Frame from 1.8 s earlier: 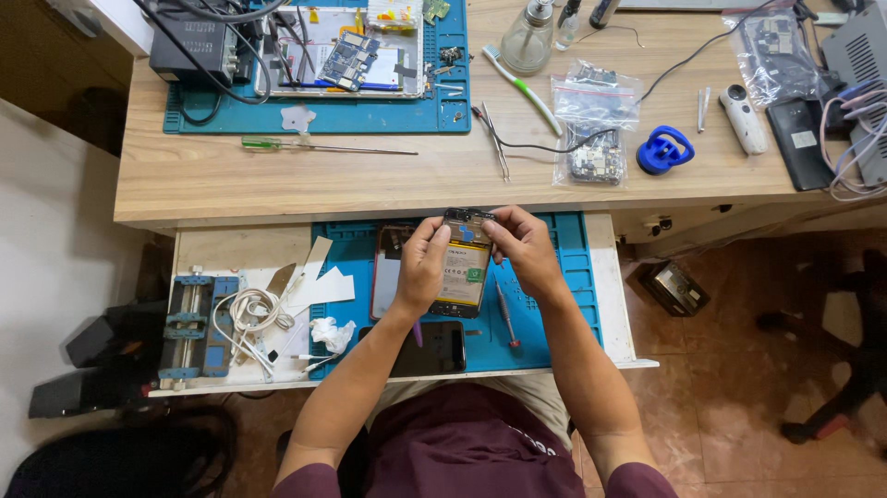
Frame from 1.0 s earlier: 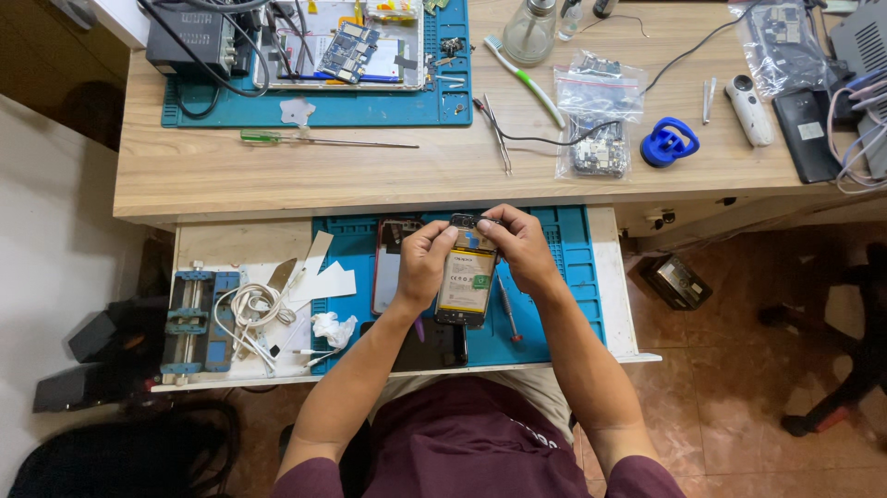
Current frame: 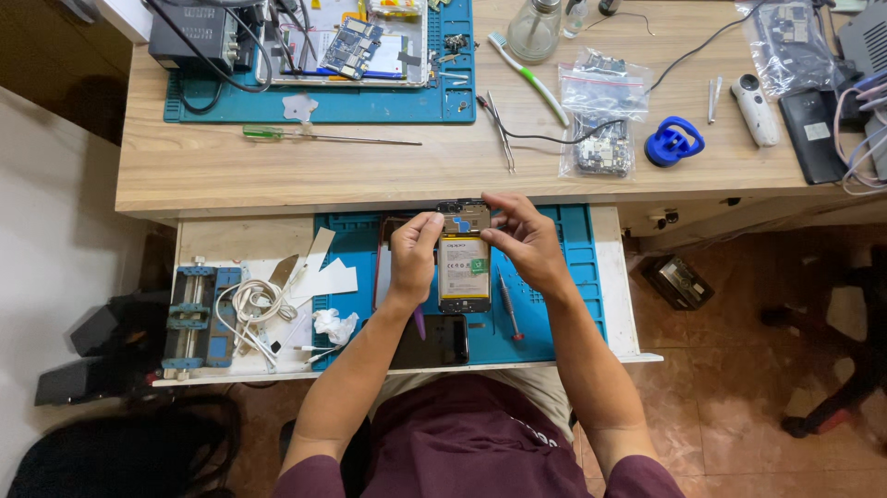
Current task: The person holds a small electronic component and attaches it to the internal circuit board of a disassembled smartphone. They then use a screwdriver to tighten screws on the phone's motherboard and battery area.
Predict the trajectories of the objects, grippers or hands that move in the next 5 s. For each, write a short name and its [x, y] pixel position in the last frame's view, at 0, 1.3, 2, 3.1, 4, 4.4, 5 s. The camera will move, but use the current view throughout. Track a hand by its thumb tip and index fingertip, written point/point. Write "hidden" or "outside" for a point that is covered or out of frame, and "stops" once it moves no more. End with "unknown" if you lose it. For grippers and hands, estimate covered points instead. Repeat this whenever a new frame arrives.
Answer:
disassembled smartphone with exposed battery: [464, 256] [469, 265] [476, 275] [479, 279] [462, 268] [462, 268] [462, 276]
left hand: [444, 214]/[461, 230] [451, 226]/[470, 234] [464, 234]/[479, 247] [446, 222]/[456, 237] [455, 234]/[456, 245] [456, 233]/[457, 244] [465, 244]/[463, 251]
right hand: [483, 231]/[485, 193] [494, 221]/[489, 230] [489, 227]/[486, 231] [478, 232]/[479, 241] [482, 234]/[491, 199] [466, 249]/[462, 215] [518, 218]/[476, 222]

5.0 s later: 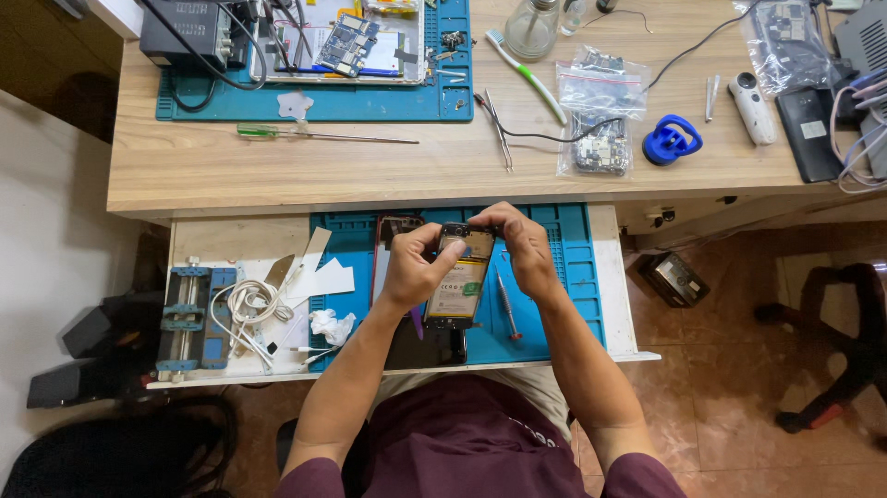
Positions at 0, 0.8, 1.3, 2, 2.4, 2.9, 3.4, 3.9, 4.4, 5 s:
disassembled smartphone with exposed battery: [459, 275] [458, 278] [436, 223] [446, 197] [447, 189] [455, 178] stops
small precision screwdriver with red cap: [506, 306] [506, 306] [506, 306] [506, 306] [506, 306] [506, 306] [502, 295] [550, 281] [550, 285] [536, 247]
left hand: [462, 244]/[461, 250] [456, 239]/[458, 249] [406, 199]/[405, 210] [409, 206]/[410, 205] [406, 203]/[409, 207] [424, 206]/[425, 194] [429, 201]/[432, 205] [436, 207]/[435, 221] [463, 199]/[465, 217] [487, 243]/[498, 240]
right hand: [515, 217]/[473, 221] [531, 222]/[475, 214] [479, 233]/[475, 193] [495, 212]/[506, 191] [509, 170]/[518, 160] [528, 138]/[539, 133] [495, 308]/[506, 289] [547, 287]/[541, 274] [548, 291]/[540, 287] [540, 259]/[532, 250]

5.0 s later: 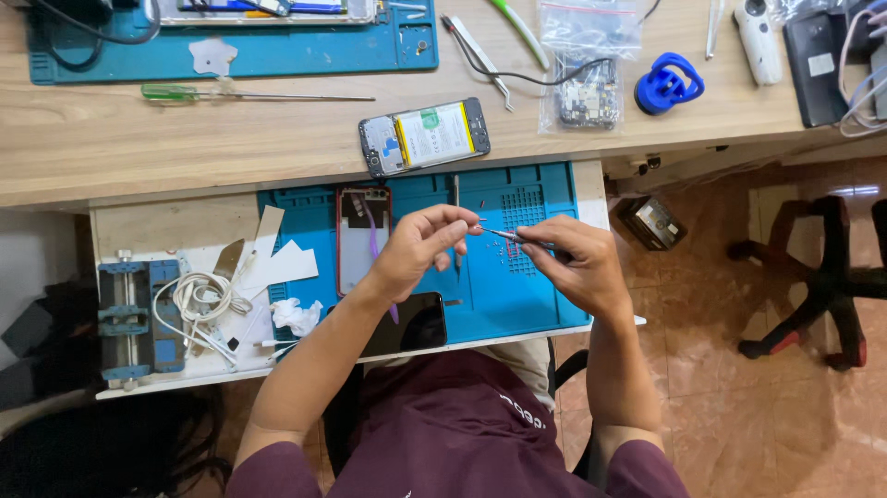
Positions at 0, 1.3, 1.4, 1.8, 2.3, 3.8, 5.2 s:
small precision screwdriver with red cap: [520, 239] [478, 213] [487, 188] [466, 166] [424, 125] hidden hidden
left hand: [463, 226]/[475, 219] [428, 205]/[428, 195] [424, 197]/[426, 188] [416, 197]/[414, 167] [400, 173]/[375, 143] [379, 160]/[379, 144] [387, 159]/[385, 145]
right hand: [523, 242]/[514, 233] [479, 214]/[474, 189] [484, 190]/[495, 167] [466, 168]/[486, 147] [417, 130]/[424, 101] [369, 106]/[404, 109] [380, 122]/[426, 113]

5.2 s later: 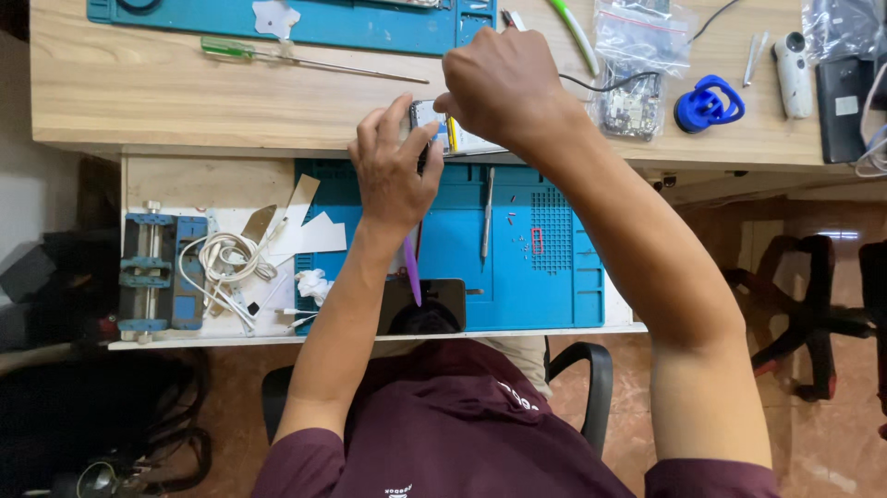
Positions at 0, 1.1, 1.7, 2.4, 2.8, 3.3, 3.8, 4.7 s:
small precision screwdriver with red cap: hidden hidden [563, 141] [613, 209] [612, 209] [570, 181] [507, 170] [498, 153]
left hand: [438, 142]/[437, 128] [440, 141]/[440, 133] [465, 162]/[460, 149] [517, 245]/[513, 244] [519, 231]/[510, 236] [484, 171]/[462, 153] [438, 155]/[418, 126] [428, 163]/[407, 129]
right hand: [436, 105]/[486, 101] [466, 103]/[464, 91] [559, 147]/[574, 141] [614, 212]/[619, 202] [612, 213]/[619, 203] [565, 190]/[575, 177] [502, 172]/[501, 160] [492, 153]/[501, 128]

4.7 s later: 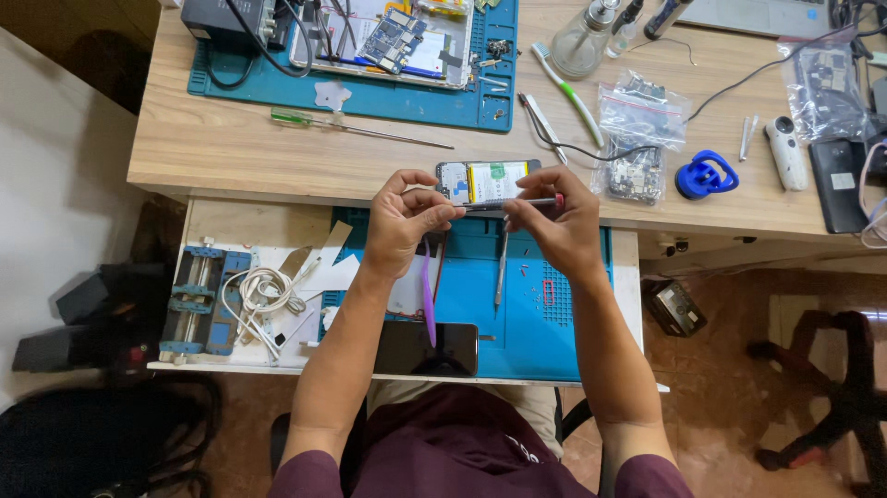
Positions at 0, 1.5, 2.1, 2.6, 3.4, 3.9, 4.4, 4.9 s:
small precision screwdriver with red cap: [513, 203] [465, 158] [463, 155] [459, 155] hidden hidden hidden [625, 247]
left hand: [452, 210]/[435, 182] [414, 210]/[440, 186] [421, 210]/[440, 188] [422, 210]/[440, 187] [422, 210]/[441, 187] [425, 207]/[442, 186] [447, 209]/[441, 188] [478, 217]/[459, 201]
right hand: [507, 203]/[516, 183] [460, 163]/[457, 158] [458, 160]/[455, 157] [451, 156]/[453, 155] [438, 149]/[456, 144] [440, 163]/[460, 150] [447, 152]/[457, 156] [622, 249]/[634, 247]

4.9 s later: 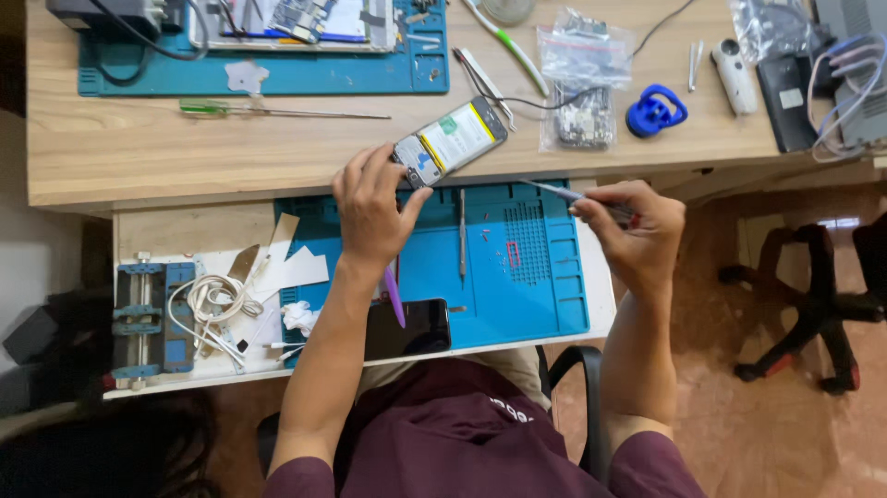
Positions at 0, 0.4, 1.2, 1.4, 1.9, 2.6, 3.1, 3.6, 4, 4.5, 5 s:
small precision screwdriver with red cap: [577, 198] [549, 264] [536, 257] [535, 244] [525, 235] [517, 236] [483, 208] [456, 160] [451, 159] [439, 161] hidden
left hand: [427, 188]/[403, 173] [437, 183]/[400, 142] [451, 208]/[448, 189] [467, 225]/[475, 223] [470, 222]/[473, 228] [466, 229]/[464, 228] [433, 235]/[437, 198] [425, 200]/[406, 158] [424, 201]/[412, 165] [424, 199]/[411, 165] [426, 187]/[411, 164]
right hand: [574, 201]/[585, 197] [540, 267]/[538, 261] [529, 259]/[525, 254] [533, 247]/[531, 239] [523, 238]/[521, 231] [511, 236]/[511, 229] [481, 213]/[482, 198] [447, 163]/[446, 157] [444, 162]/[443, 160] [440, 168]/[438, 162] [423, 171]/[425, 144]

